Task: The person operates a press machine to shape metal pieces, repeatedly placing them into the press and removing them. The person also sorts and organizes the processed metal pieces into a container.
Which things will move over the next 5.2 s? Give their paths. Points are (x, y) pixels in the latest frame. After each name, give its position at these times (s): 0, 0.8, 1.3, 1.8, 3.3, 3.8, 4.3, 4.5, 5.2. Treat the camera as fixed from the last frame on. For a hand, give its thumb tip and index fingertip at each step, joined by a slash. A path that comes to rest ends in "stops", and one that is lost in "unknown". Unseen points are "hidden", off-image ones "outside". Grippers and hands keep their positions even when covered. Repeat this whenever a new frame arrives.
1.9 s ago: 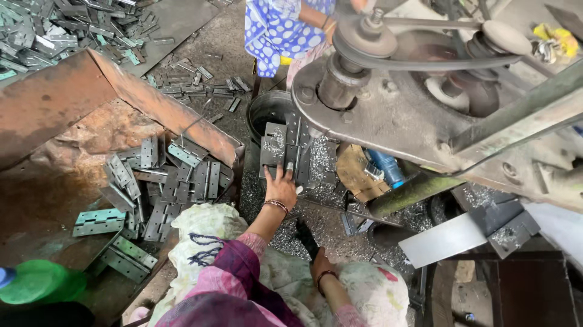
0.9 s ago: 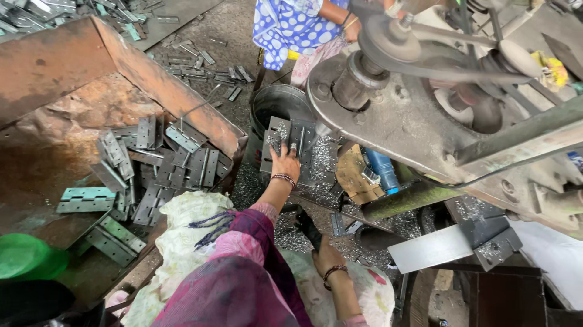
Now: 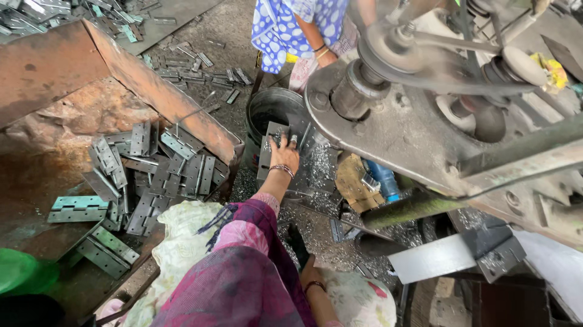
black-wrapped machine lever handle: (297, 246) (307, 243) (308, 249) (310, 249) (297, 252) (305, 243) (305, 242) (303, 245) (299, 249)
dark steel hinge: (302, 138) (296, 176) (303, 178) (300, 180) (299, 169) (300, 160) (300, 157) (300, 153) (299, 147)
left hand: (297, 155)/(294, 149) (281, 202)/(281, 195) (281, 182)/(280, 177) (275, 178)/(275, 169) (291, 194)/(289, 188) (294, 178)/(290, 175) (289, 189)/(286, 185) (292, 183)/(289, 178) (290, 174)/(289, 166)
right hand: (299, 268)/(311, 260) (311, 267)/(322, 254) (320, 235)/(326, 226) (324, 195)/(330, 182) (299, 272)/(312, 253) (311, 268)/(321, 253) (309, 265)/(319, 254) (307, 270)/(316, 258) (302, 274)/(316, 255)

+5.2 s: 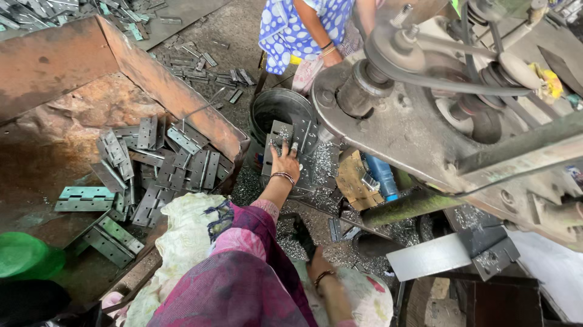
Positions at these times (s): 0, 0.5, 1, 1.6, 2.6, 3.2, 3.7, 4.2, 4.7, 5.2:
black-wrapped machine lever handle: (304, 238) (312, 234) (318, 231) (312, 233) (312, 231) (302, 234) (304, 237) (310, 230) (307, 235) (305, 238)
greenish steel hinge: (114, 241) (114, 241) (98, 232) (107, 206) (304, 166) (299, 153) (302, 146) (303, 150) (305, 150) (308, 143)
left hand: (296, 165)/(295, 157) (295, 165)/(292, 153) (146, 225)/(123, 217) (137, 201)/(109, 204) (296, 185)/(292, 183) (297, 179)/(292, 174) (298, 167)/(293, 162) (298, 172)/(294, 166) (297, 170)/(295, 164) (301, 166)/(298, 161)
right hand: (307, 262)/(321, 244) (315, 254)/(323, 239) (324, 251)/(336, 241) (318, 253)/(329, 237) (316, 252)/(325, 236) (306, 257)/(312, 247) (307, 259)/(318, 247) (316, 253)/(325, 243) (312, 258)/(323, 242) (307, 263)/(318, 249)

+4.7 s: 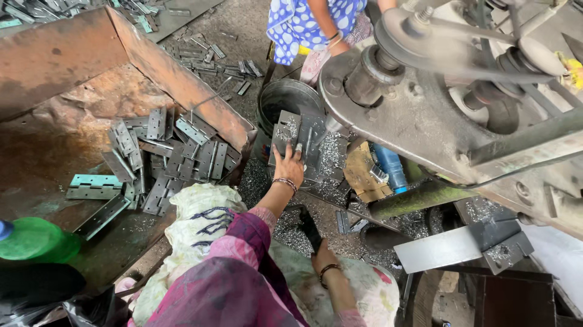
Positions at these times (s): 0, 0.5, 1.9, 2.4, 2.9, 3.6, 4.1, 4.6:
greenish steel hinge: (309, 144) (312, 137) (304, 162) (312, 168) (326, 164) (305, 158) (303, 153) (308, 151)
left hand: (301, 164)/(298, 158) (305, 160)/(301, 156) (294, 189)/(291, 184) (301, 181)/(302, 174) (296, 165)/(292, 156) (295, 180)/(294, 171) (297, 177)/(292, 174) (298, 174)/(294, 170)
right hand: (314, 253)/(325, 238) (309, 259)/(320, 244) (316, 250)/(328, 239) (319, 232)/(326, 222) (340, 183)/(346, 178) (314, 251)/(325, 233) (307, 254)/(318, 235) (307, 262)/(317, 245)

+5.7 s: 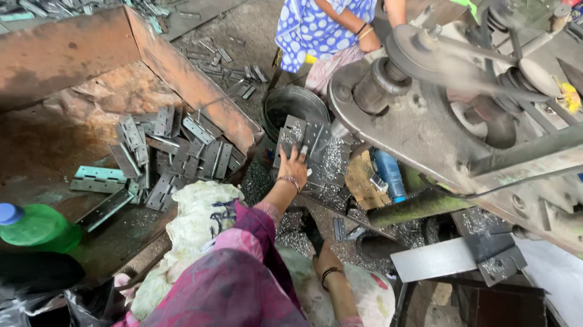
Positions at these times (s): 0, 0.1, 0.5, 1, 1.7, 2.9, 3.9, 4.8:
gray steel hinge: (186, 159) (186, 159) (186, 159) (175, 159) (169, 160) (318, 160) (323, 158) (323, 147)
left hand: (303, 168)/(301, 161) (306, 164)/(304, 155) (311, 162)/(310, 153) (197, 169)/(182, 161) (167, 162)/(157, 162) (304, 181)/(299, 180) (301, 180)/(294, 179) (304, 167)/(298, 167)
right hand: (314, 254)/(326, 238) (320, 255)/(330, 243) (309, 259)/(322, 244) (323, 257)/(335, 242) (318, 258)/(331, 243) (313, 257)/(326, 246) (308, 254)/(316, 250) (314, 249)/(322, 243)

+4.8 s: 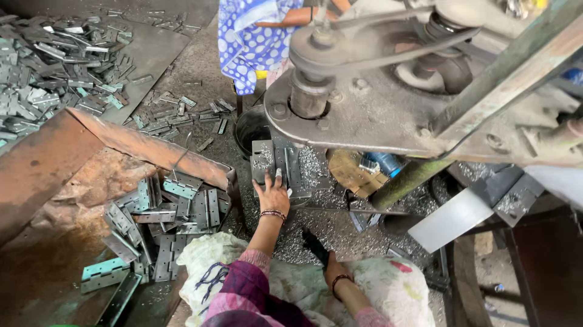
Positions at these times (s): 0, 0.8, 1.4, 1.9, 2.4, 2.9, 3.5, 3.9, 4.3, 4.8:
gray steel hinge: (289, 171) (288, 163) (286, 159) (289, 182) (288, 184) (301, 179) (283, 187) (289, 187) (287, 187) (292, 187)
left hand: (284, 191)/(281, 193) (283, 181)/(280, 179) (284, 170)/(280, 166) (282, 207)/(279, 201) (282, 208)/(282, 203) (276, 188)/(272, 182) (288, 213)/(282, 203) (293, 213)/(284, 195) (284, 212)/(281, 202) (279, 210)/(282, 201)
right hand: (327, 264)/(333, 255) (325, 273)/(334, 260) (322, 275)/(330, 259) (330, 266)/(336, 254) (321, 254)/(330, 240) (326, 191)/(327, 186) (311, 238)/(314, 217) (329, 267)/(336, 248) (329, 262)/(335, 245) (330, 261)/(337, 248)

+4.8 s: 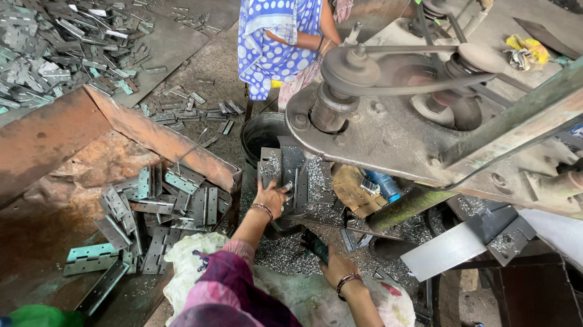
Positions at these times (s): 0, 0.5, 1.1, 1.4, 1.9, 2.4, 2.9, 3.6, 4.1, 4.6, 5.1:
black-wrapped machine lever handle: (315, 246) (307, 256) (309, 250) (303, 256) (305, 257) (310, 250) (309, 255) (310, 260) (317, 254) (317, 252) (313, 261)
gray steel hinge: (295, 188) (291, 184) (292, 180) (292, 181) (288, 170) (289, 169) (289, 166) (291, 165) (278, 164) stops
gray steel hinge: (159, 250) (159, 250) (159, 250) (159, 250) (159, 250) (159, 250) (159, 250) (159, 250) (155, 245) (151, 239) (145, 251)
left hand: (279, 208)/(283, 200) (281, 201)/(282, 196) (287, 203)/(284, 201) (285, 205)/(283, 203) (286, 192)/(283, 189) (287, 197)/(285, 191) (288, 190)/(284, 186) (286, 191)/(283, 184) (166, 248)/(163, 245) (161, 250)/(160, 246) (149, 261)/(140, 249)
right hand: (322, 265)/(331, 253) (315, 279)/(324, 263) (321, 273)/(326, 260) (313, 280)/(318, 265) (317, 279)/(322, 257) (321, 274)/(326, 259) (317, 277)/(324, 257) (314, 284)/(324, 266) (326, 273)/(334, 255) (324, 273)/(334, 256) (321, 279)/(328, 260)

